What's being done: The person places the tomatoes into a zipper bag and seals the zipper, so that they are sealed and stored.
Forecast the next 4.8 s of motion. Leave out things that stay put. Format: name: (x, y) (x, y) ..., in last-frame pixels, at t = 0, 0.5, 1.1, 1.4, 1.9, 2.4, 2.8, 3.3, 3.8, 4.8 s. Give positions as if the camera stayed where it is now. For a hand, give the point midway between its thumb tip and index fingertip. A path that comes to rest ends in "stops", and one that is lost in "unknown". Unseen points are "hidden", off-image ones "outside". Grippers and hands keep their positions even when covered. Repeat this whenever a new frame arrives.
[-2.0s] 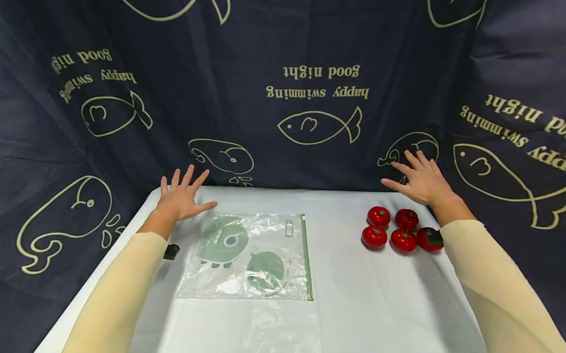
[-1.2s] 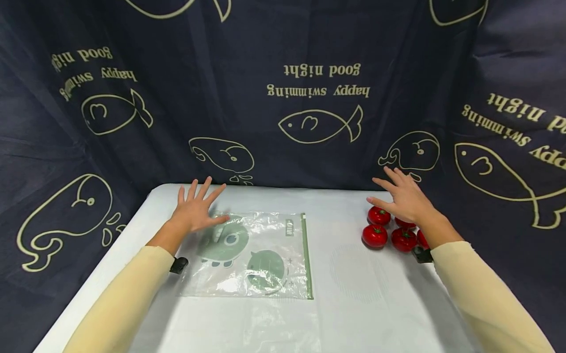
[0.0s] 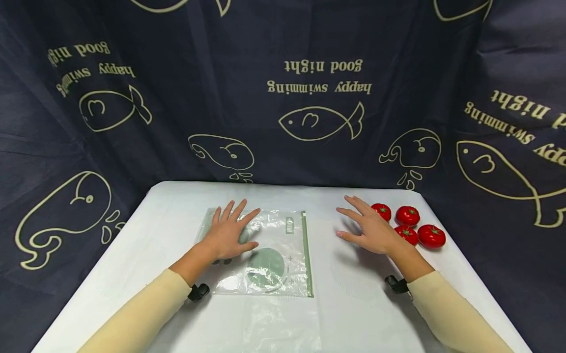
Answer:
left hand: (258, 227) (271, 240) (283, 252) (283, 255) (282, 256) (282, 256) (281, 257) (281, 257) (287, 256) (305, 257)
right hand: (340, 223) (323, 235) (312, 242) (309, 243) (308, 242) (307, 247) stops

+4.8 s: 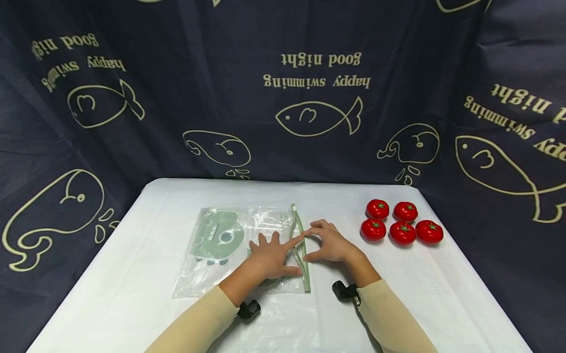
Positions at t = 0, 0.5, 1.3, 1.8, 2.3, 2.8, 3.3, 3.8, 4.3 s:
left hand: (303, 255) (296, 250) (291, 257) stops
right hand: (303, 248) (304, 247) (303, 247) (303, 247) (303, 247) (304, 248) (310, 249) (328, 247) (347, 245)

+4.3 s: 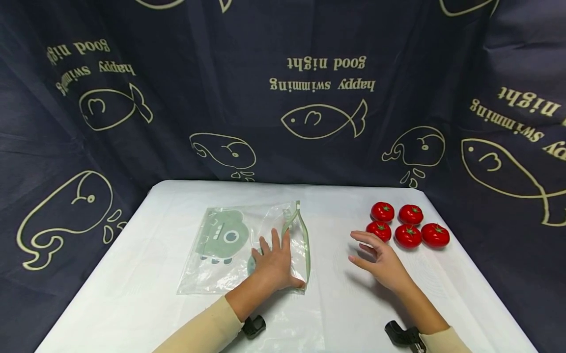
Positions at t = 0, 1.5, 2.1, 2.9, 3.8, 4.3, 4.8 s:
right hand: (352, 247) (435, 230) (444, 226) (441, 226) (441, 231) (443, 232) (451, 232)

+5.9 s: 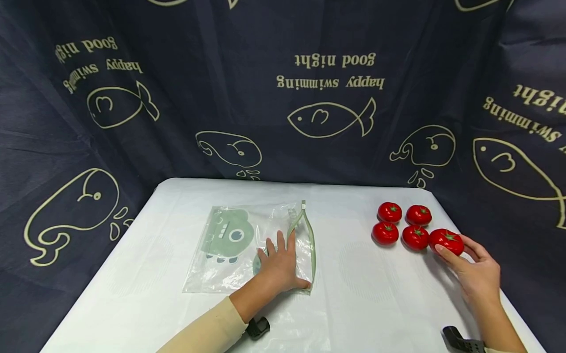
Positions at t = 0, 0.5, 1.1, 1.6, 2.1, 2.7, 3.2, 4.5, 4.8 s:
red tomato: (446, 243) (433, 245) (414, 245) (394, 247) (376, 247) (359, 247) (346, 245) (321, 235) (314, 233)
right hand: (453, 239) (439, 241) (418, 242) (399, 244) (380, 245) (362, 246) (350, 245) (324, 237) (318, 234)

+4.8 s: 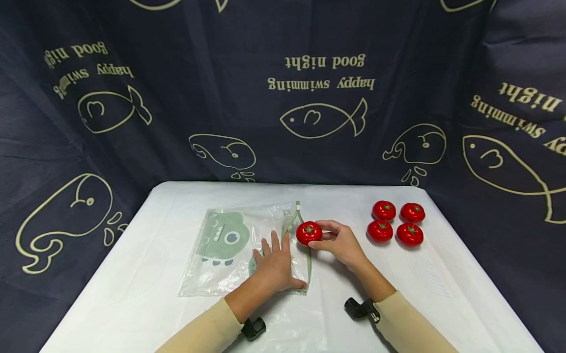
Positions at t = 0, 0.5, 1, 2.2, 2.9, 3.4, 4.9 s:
red tomato: (309, 233) (304, 232) (300, 231) (290, 227) stops
right hand: (313, 234) (307, 233) (303, 232) (299, 230) (300, 233) (318, 233) (396, 236)

